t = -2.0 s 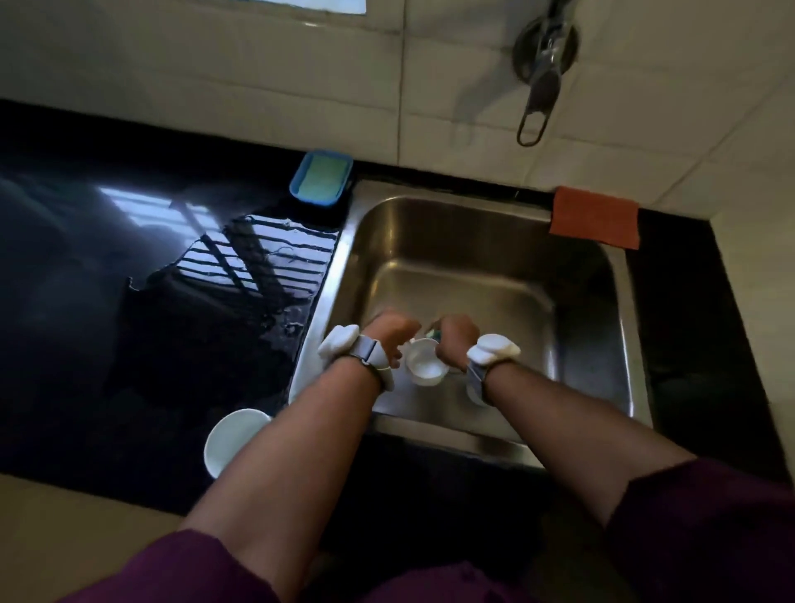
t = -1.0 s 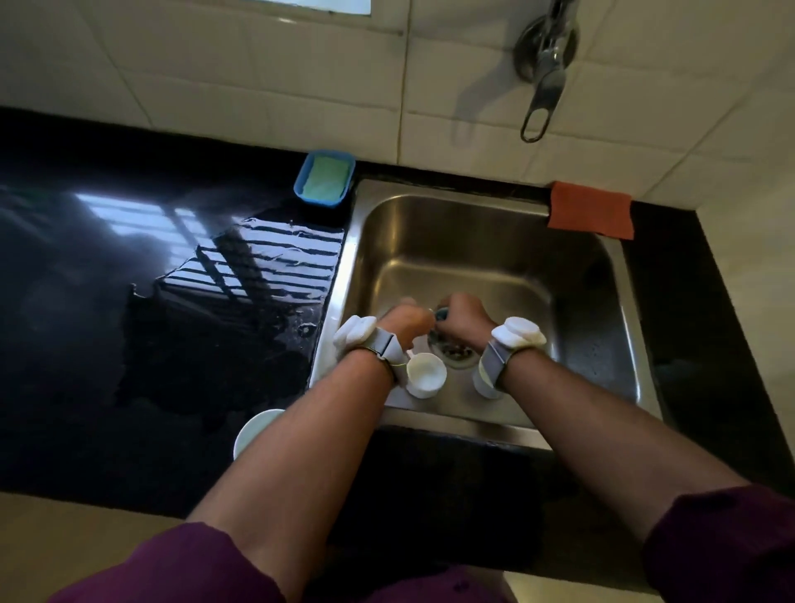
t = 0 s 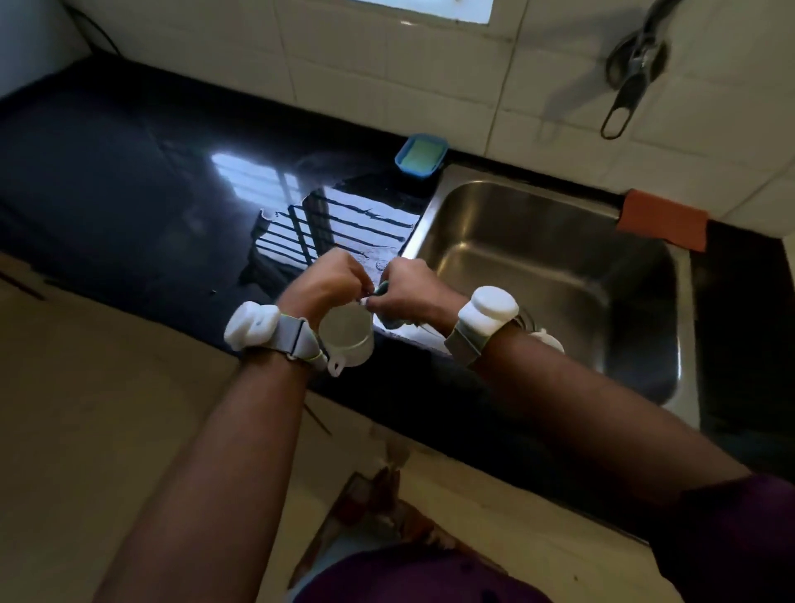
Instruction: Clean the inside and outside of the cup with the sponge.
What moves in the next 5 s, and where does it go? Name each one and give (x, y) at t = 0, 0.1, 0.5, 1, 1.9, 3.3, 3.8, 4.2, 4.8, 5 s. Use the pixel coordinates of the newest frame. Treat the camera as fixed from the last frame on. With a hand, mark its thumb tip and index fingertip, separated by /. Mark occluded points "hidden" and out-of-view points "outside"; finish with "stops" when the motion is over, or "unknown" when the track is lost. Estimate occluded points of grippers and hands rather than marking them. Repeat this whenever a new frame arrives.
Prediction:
white cup: (347, 336) (346, 339) (358, 326) (466, 221) (496, 237) (524, 233) (540, 236) (527, 223) (526, 243) (528, 224)
green sponge: (381, 290) (373, 296) (376, 286) (510, 203) hidden (536, 242) (582, 222) (529, 215) (547, 210) (566, 202)
left hand: (356, 294)/(372, 292) (350, 299)/(369, 297) (348, 295)/(368, 285) (445, 178)/(462, 199) (500, 223)/(511, 230) (526, 222)/(543, 237) (536, 206)/(537, 219) (507, 196)/(528, 220) (514, 199)/(538, 224) (507, 188)/(546, 218)
right hand: (362, 302)/(381, 301) (354, 308)/(377, 301) (378, 298)/(380, 291) (496, 218)/(499, 219) (507, 245)/(501, 235) (508, 232)/(532, 244) (549, 198)/(544, 219) (523, 251)/(519, 223) (536, 215)/(531, 196) (542, 221)/(543, 191)

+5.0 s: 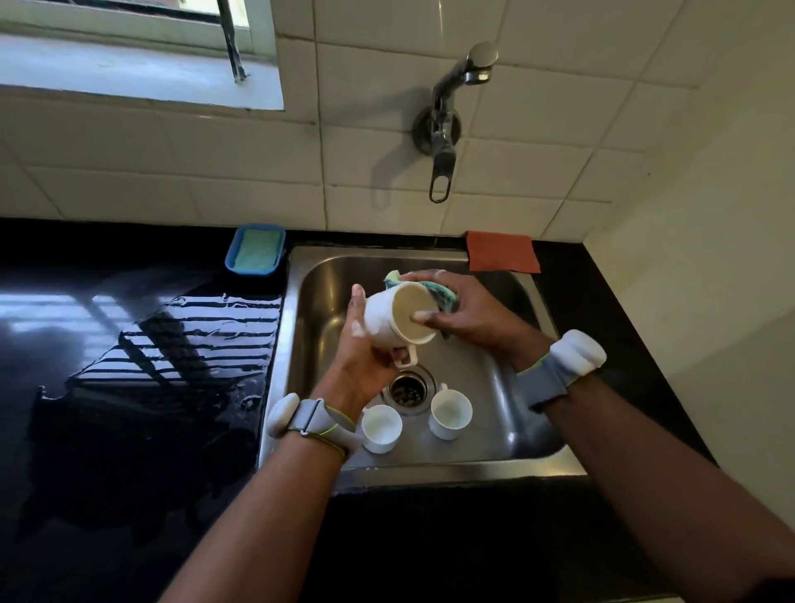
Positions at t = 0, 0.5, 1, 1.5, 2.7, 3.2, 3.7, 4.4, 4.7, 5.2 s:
white cup: (399, 316) (406, 318) (423, 320) (408, 313) (394, 337) (388, 330) (408, 315) (396, 298) (401, 306) (404, 309)
green sponge: (429, 288) (426, 291) (424, 281) (442, 271) (422, 323) (426, 317) hidden hidden hidden hidden
left hand: (364, 284)/(414, 301) (408, 292)/(402, 283) (410, 280)/(440, 310) (390, 292)/(410, 291) (391, 306)/(406, 310) (378, 297)/(399, 304) (402, 290)/(416, 302) (397, 278)/(392, 282) (405, 285)/(394, 295) (406, 288)/(399, 299)
right hand: (413, 314)/(402, 280) (420, 303)/(419, 280) (427, 290)/(427, 281) (433, 280)/(442, 249) (406, 323)/(406, 295) (417, 323)/(411, 295) (403, 335)/(403, 332) (401, 333)/(387, 331) (408, 335)/(400, 335) (410, 344)/(400, 340)

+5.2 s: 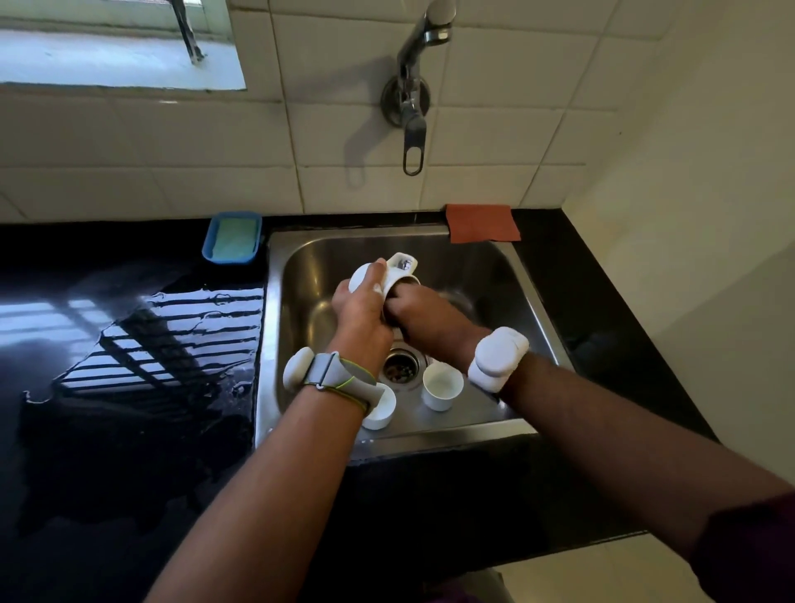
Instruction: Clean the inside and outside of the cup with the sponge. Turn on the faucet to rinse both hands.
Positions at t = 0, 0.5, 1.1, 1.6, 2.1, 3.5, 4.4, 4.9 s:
white cup: (384, 281) (376, 307) (369, 311) (372, 327) (351, 344) (349, 363) stops
green sponge: hidden (398, 304) (405, 292) hidden hidden (276, 246) (234, 227) (235, 224)
left hand: (386, 262)/(379, 274) (369, 279)/(381, 290) (358, 285)/(379, 294) (374, 313)/(380, 324) (352, 336)/(341, 334) (273, 252)/(261, 240) (228, 235)/(214, 228) (226, 244)/(218, 227)
right hand: (394, 317)/(384, 314) (405, 313)/(387, 289) (413, 300)/(393, 273) (387, 314)/(391, 319) (355, 335)/(361, 343) (295, 250)/(304, 223) (236, 231)/(249, 220) (246, 247)/(245, 235)

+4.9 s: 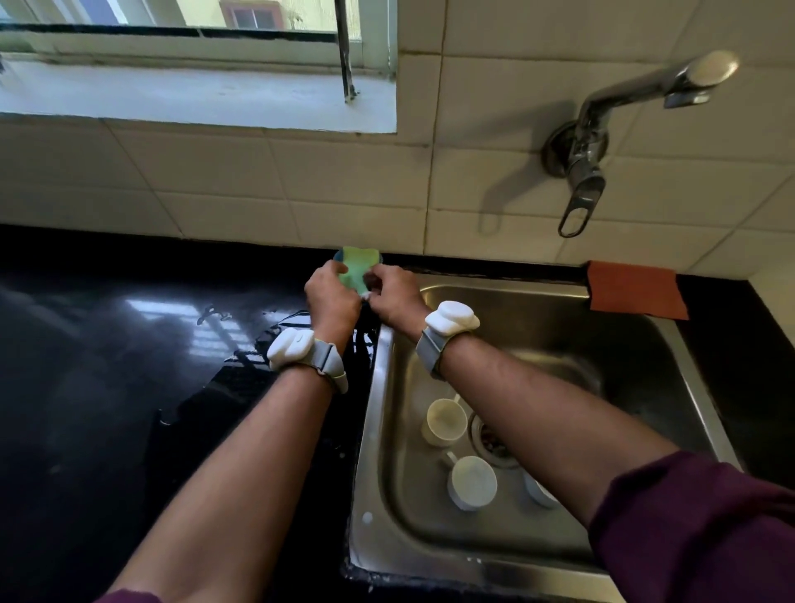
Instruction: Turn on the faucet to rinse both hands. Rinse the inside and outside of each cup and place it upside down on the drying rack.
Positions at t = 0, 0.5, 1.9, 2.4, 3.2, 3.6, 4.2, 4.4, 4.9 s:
chrome faucet lever: (579, 209) (579, 209) (579, 203) (581, 203) (589, 188) (592, 195) (597, 205) stops
left hand: (346, 288)/(340, 269) (427, 282)/(430, 277) (544, 166)/(615, 192) (533, 166)/(600, 197) (536, 260)/(561, 244) (577, 259)/(590, 257) (521, 250)/(542, 255) (523, 278)/(550, 286) (530, 377)/(535, 388)
right hand: (365, 294)/(365, 280) (442, 284)/(431, 285) (579, 195)/(597, 189) (575, 197)/(594, 187) (563, 218)/(571, 228) (582, 215)/(573, 235) (569, 254)/(548, 260) (555, 305)/(538, 306) (550, 475)/(536, 440)

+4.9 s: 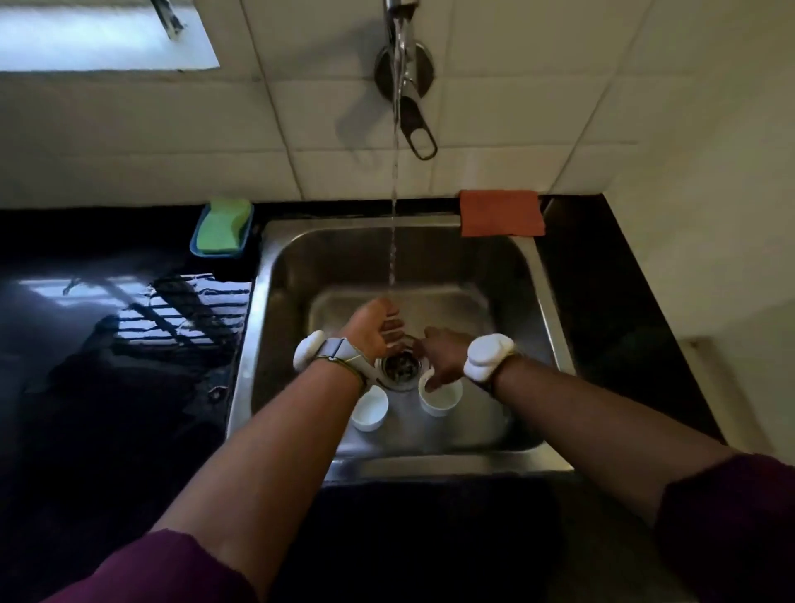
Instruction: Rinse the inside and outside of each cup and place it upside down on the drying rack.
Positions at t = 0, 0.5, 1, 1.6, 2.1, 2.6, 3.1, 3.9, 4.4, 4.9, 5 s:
white cup: (439, 393) (433, 394) (412, 314) (379, 209) (371, 174) (386, 178) (371, 153) (368, 174) (369, 177) (382, 215) (388, 216)
left hand: (399, 303)/(407, 313) (396, 329)/(406, 336) (379, 311)/(390, 315) (364, 217)/(383, 221) (386, 215)/(386, 186) (373, 181)/(408, 193) (378, 177)/(391, 172) (355, 177)/(399, 193) (354, 182)/(399, 204) (382, 190)/(374, 209) (395, 196)/(380, 212)
right hand: (424, 388)/(417, 361) (434, 423)/(419, 366) (405, 336)/(406, 293) (384, 228)/(391, 184) (367, 186)/(376, 180) (371, 194)/(386, 190) (368, 167)/(376, 183) (354, 217)/(365, 216) (351, 208)/(370, 227) (406, 232)/(400, 228) (395, 256)/(400, 248)

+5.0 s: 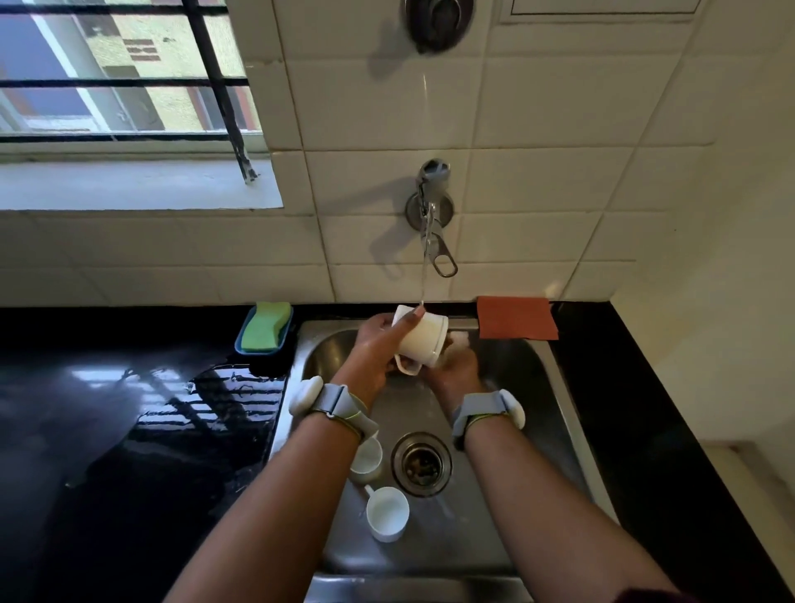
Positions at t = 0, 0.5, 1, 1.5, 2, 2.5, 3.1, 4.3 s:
white cup: (420, 336) (418, 343) (401, 316) (410, 316) (424, 294) (398, 295) (411, 304) (411, 340)
left hand: (422, 309)/(407, 319) (417, 318)/(410, 337) (385, 296)/(402, 327) (399, 306)/(426, 333) (424, 290)/(422, 274) (369, 285)/(402, 310) (391, 302)/(423, 319) (406, 313)/(405, 330)
right hand: (419, 359)/(424, 350) (415, 302)/(404, 314) (412, 312)/(409, 302) (428, 337)/(407, 313) (427, 268)/(429, 276) (390, 307)/(397, 305) (405, 304)/(415, 313) (444, 291)/(433, 293)

